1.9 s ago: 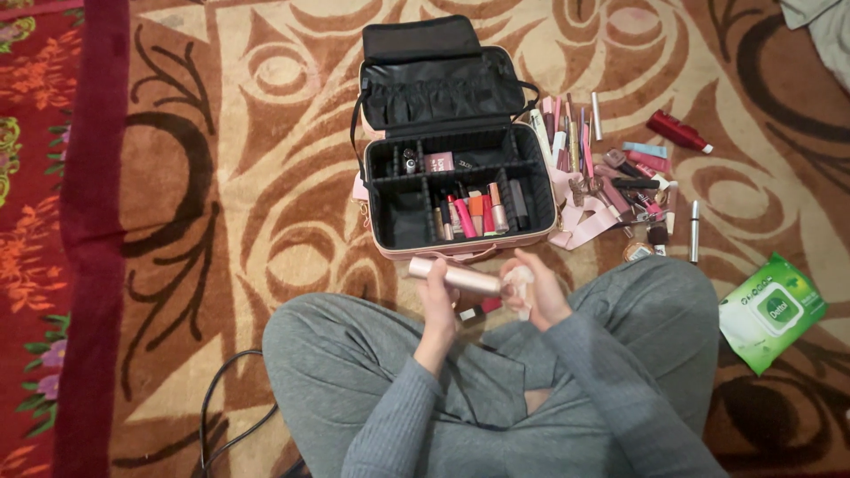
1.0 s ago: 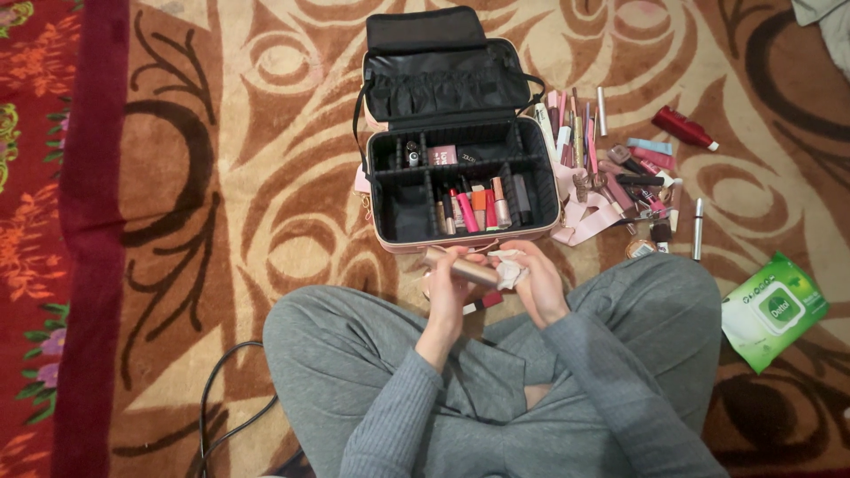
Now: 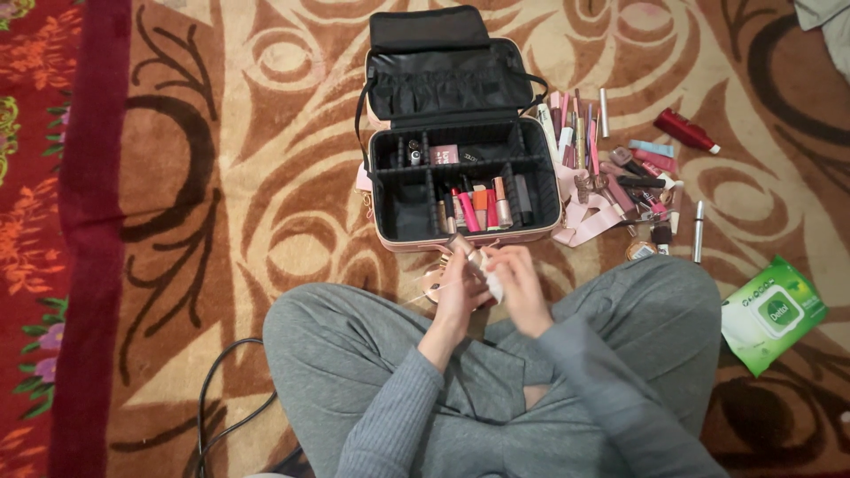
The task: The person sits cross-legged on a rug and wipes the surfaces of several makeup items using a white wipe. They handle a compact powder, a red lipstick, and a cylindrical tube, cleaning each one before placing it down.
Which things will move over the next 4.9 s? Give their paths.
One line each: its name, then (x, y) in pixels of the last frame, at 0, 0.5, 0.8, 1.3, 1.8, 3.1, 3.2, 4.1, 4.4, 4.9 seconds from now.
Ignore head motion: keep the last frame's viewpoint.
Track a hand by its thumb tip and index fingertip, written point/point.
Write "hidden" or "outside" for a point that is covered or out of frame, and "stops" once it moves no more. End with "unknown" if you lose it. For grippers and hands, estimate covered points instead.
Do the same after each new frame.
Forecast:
rose-gold cylindrical tube: (475, 262) (486, 263) (478, 259) (484, 263) (471, 259) (486, 292) (478, 290) (475, 281) (478, 289) (483, 298)
crumpled white wipe: (493, 280) (507, 279) (504, 276) (504, 278) (499, 282) (494, 295) (486, 292) (491, 297) (493, 299) (525, 342)
left hand: (461, 246)/(475, 250) (484, 255)/(482, 248) (479, 249)/(472, 244) (493, 259)/(487, 249) (456, 248)/(450, 243) (472, 260)/(478, 263) (460, 259)/(462, 259) (463, 258)/(457, 263) (469, 266)/(461, 264) (482, 273)/(477, 271)
right hand: (500, 265)/(490, 269) (488, 272)/(494, 265) (485, 270)/(496, 267) (492, 271)/(494, 265) (481, 278)/(483, 277) (496, 271)/(489, 268) (491, 278)/(481, 275) (487, 287)/(481, 265) (474, 307)/(490, 296) (470, 330)/(492, 332)

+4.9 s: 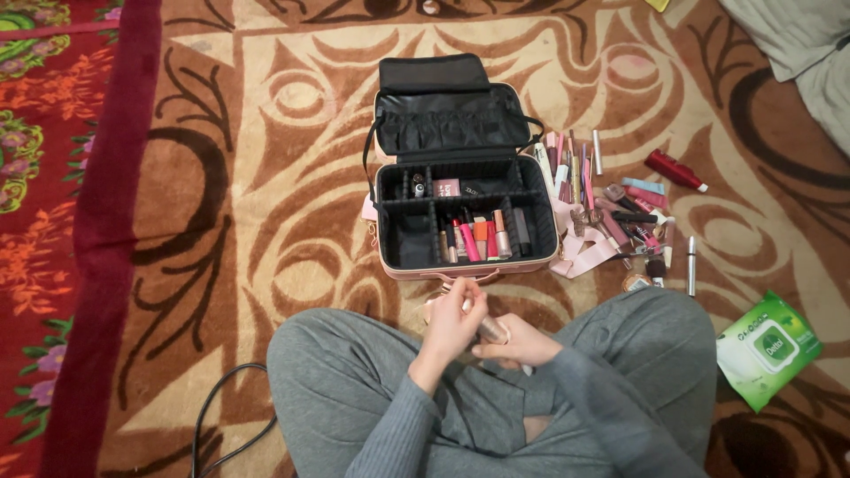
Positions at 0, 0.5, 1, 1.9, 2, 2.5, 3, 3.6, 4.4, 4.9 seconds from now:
rose-gold cylindrical tube: (485, 323) (483, 314) (488, 326) (496, 285) (493, 278) (516, 302) stops
crumpled white wipe: (526, 368) (526, 368) (526, 369) (508, 318) (505, 310) (519, 338) hidden hidden hidden hidden
left hand: (483, 298)/(479, 296) (476, 290)/(469, 300) (486, 303)/(490, 305) (460, 278)/(478, 278) (463, 278)/(477, 275) (509, 337)/(489, 283) (519, 336)/(483, 282) (525, 339)/(491, 338) (530, 343)/(519, 352) (531, 348)/(509, 348)
right hand: (471, 355)/(493, 358) (486, 331)/(495, 316) (472, 359)/(500, 370) (510, 281)/(498, 314) (507, 274)/(485, 292) (494, 291)/(503, 286) (508, 277)/(506, 297) (498, 284)/(501, 301) (502, 280)/(506, 303) (492, 293)/(500, 301)

